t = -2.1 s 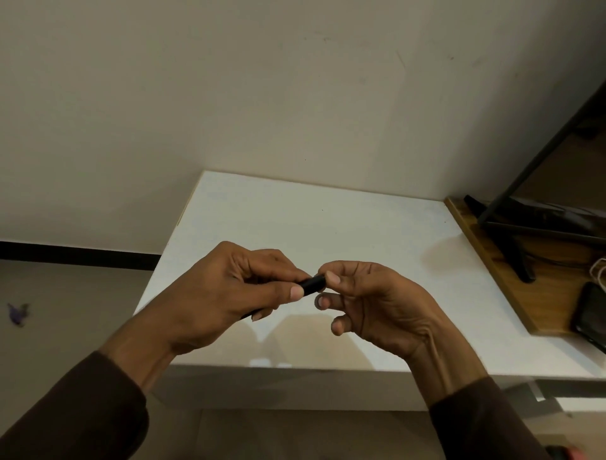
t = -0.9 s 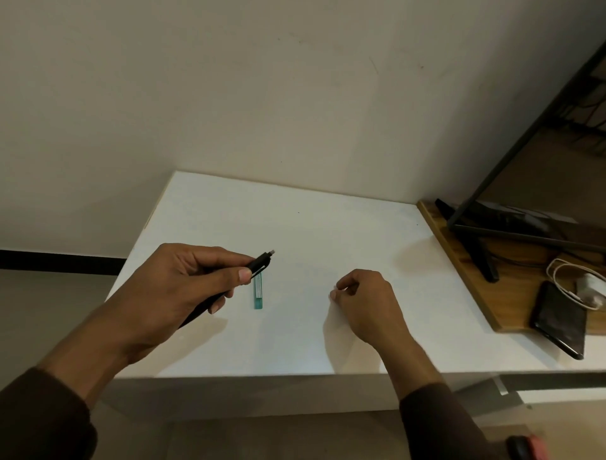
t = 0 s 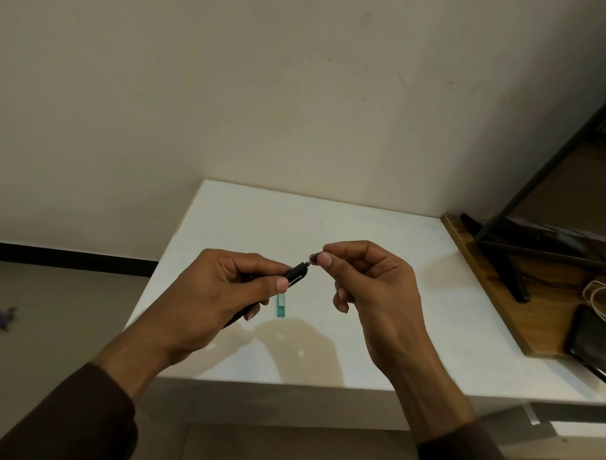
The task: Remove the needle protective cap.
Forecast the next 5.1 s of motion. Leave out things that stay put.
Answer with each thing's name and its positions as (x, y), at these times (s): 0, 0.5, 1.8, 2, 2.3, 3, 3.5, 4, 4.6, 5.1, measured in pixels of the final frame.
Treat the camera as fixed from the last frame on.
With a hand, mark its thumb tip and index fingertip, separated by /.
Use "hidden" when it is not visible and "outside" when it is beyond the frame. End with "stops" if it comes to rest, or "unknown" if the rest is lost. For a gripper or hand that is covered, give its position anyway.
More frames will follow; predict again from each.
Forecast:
black mechanical pencil: (264, 296) (266, 295) (345, 267) (362, 267) (366, 267) (373, 268) (385, 265) (393, 268) (394, 268) (397, 269)
small black pencil end cap: (314, 259) (309, 260) (386, 234) (401, 226) (416, 236) (424, 243) (438, 237) (446, 238) (448, 238) (452, 240)
left hand: (283, 282)/(298, 273) (283, 281)/(298, 273) (262, 250)/(265, 252) (266, 254)/(270, 258) (269, 256)/(272, 260) (268, 260)/(273, 263) stops
right hand: (323, 259)/(323, 255) (319, 263)/(316, 257) (370, 240)/(355, 238) (385, 235)/(375, 239) (413, 232)/(389, 259) (421, 238)/(401, 266) (435, 232)/(413, 266) (445, 233)/(421, 269) (446, 232)/(424, 270) (450, 233)/(426, 271)

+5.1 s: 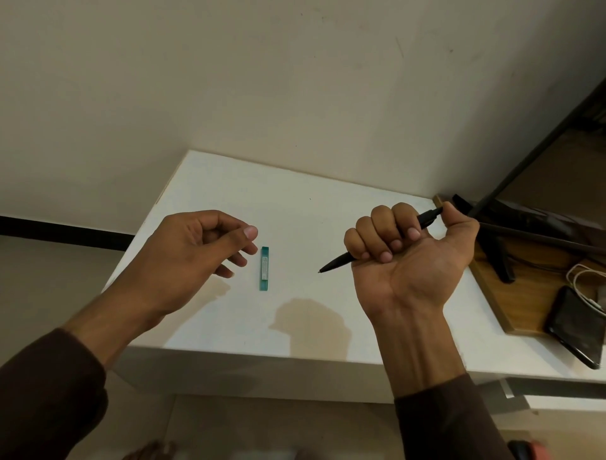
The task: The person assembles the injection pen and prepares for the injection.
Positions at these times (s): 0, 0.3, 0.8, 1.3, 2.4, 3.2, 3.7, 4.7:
black mechanical pencil: (382, 241) (383, 241) (387, 243) (387, 244) (395, 245) stops
small black pencil end cap: (439, 211) (442, 212) (446, 215) (445, 216) (455, 220) stops
left hand: (248, 229)/(255, 236) (249, 230)/(256, 237) (250, 232)/(256, 237) (265, 253)/(266, 255) (292, 290)/(289, 268) (298, 300)/(295, 267) (300, 332)/(297, 251) (312, 350)/(325, 270)
right hand: (437, 204)/(411, 243) (440, 206)/(412, 244) (442, 210)/(414, 245) (442, 210)/(415, 247) (451, 213)/(424, 247) stops

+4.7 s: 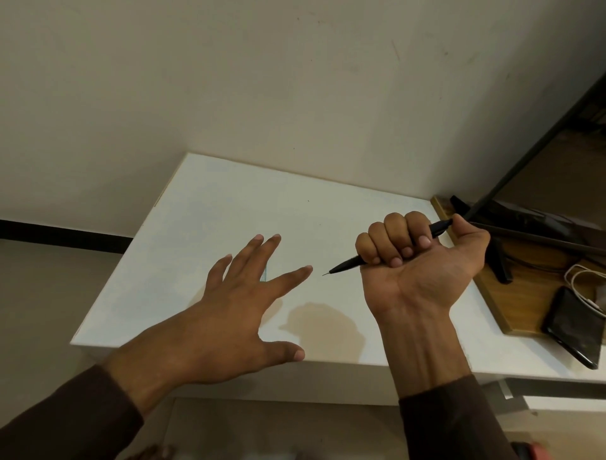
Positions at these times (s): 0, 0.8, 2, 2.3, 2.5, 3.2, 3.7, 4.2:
black mechanical pencil: (391, 247) (394, 247) (395, 248) (391, 248) (388, 248) (377, 249) (361, 236) (338, 247)
small black pencil end cap: (451, 222) (453, 222) (453, 224) (448, 223) (446, 222) (431, 221) (408, 199) (362, 208)
left hand: (309, 351)/(321, 271) (315, 361)/(327, 272) (316, 366)/(331, 279) (317, 367)/(334, 277) (318, 369)/(334, 279) (320, 368)/(335, 276) (315, 362)/(325, 272) (269, 304)/(262, 244)
right hand: (448, 215)/(419, 249) (450, 216)/(421, 249) (451, 219)/(421, 251) (444, 215)/(415, 250) (441, 216)/(414, 250) (430, 215)/(402, 253) (375, 211)/(347, 204) (333, 226)/(336, 226)

